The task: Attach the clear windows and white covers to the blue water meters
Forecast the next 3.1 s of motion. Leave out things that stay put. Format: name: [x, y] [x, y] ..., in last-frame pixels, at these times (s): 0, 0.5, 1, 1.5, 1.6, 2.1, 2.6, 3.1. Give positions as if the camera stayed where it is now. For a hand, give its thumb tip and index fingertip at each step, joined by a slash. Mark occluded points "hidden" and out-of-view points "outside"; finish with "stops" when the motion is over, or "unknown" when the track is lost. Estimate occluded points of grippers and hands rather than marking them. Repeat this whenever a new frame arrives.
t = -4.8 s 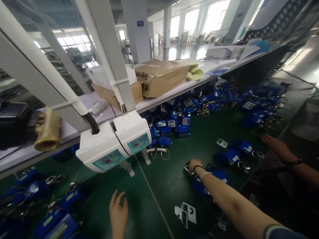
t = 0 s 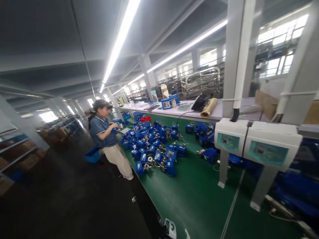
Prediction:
blue water meter: hidden hidden [216, 226] [226, 225] [229, 230] outside outside outside
white cover with clear window: hidden hidden [236, 196] [271, 218] [303, 231] outside outside outside

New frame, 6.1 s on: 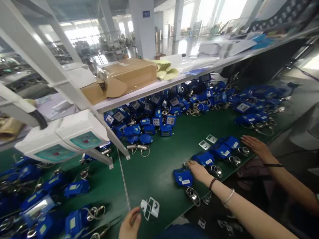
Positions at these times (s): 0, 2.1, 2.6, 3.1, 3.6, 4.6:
white cover with clear window: [187, 164] hidden hidden outside outside outside

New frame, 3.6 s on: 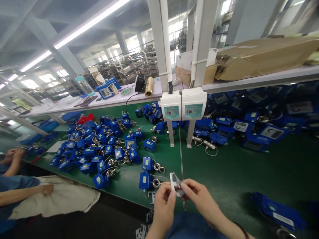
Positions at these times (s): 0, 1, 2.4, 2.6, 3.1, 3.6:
blue water meter: [277, 212] [277, 212] [276, 206] [283, 212] [210, 190] [184, 191]
white cover with clear window: [176, 185] [177, 185] outside outside [221, 158] [194, 195]
white backing paper: [173, 183] [166, 186] hidden hidden hidden hidden
left hand: [174, 189]/[176, 195] [164, 174]/[163, 181] [282, 195]/[281, 203] [291, 207]/[278, 196] [215, 213]/[195, 172] [189, 215]/[167, 171]
right hand: [181, 184]/[179, 191] [183, 189]/[174, 188] outside outside [233, 186]/[221, 166] [203, 195]/[195, 180]

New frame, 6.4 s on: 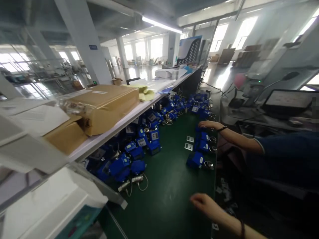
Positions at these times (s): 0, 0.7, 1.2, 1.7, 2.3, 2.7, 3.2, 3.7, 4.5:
blue water meter: [196, 160] [196, 160] [196, 169] [191, 223] [195, 234] stops
white cover with clear window: [195, 151] [195, 151] [190, 155] [180, 189] outside hidden hidden hidden outside
right hand: [193, 199]/[189, 201] [196, 136]/[195, 140] [191, 160]/[192, 160] [180, 195]/[179, 196] outside unknown

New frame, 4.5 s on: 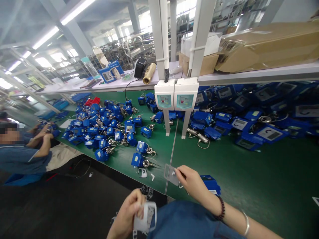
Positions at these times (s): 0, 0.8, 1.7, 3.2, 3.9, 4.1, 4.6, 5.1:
blue water meter: [210, 185] [210, 185] [210, 185] [210, 183] [195, 179] stops
white cover with clear window: [172, 175] [170, 188] [189, 183] [234, 146] [206, 196] [200, 188] [198, 186] [198, 184]
left hand: [143, 201]/[140, 208] [166, 189]/[172, 190] [181, 186]/[178, 192] [201, 197]/[192, 161] [197, 201]/[179, 162] [197, 200]/[180, 163] [197, 201]/[183, 169] [195, 198]/[184, 178]
right hand: [174, 170]/[177, 180] [171, 186]/[171, 195] [192, 198]/[188, 194] [239, 172]/[232, 159] [217, 190]/[207, 178] [214, 186]/[206, 173] [210, 184]/[202, 179] [212, 184]/[202, 177]

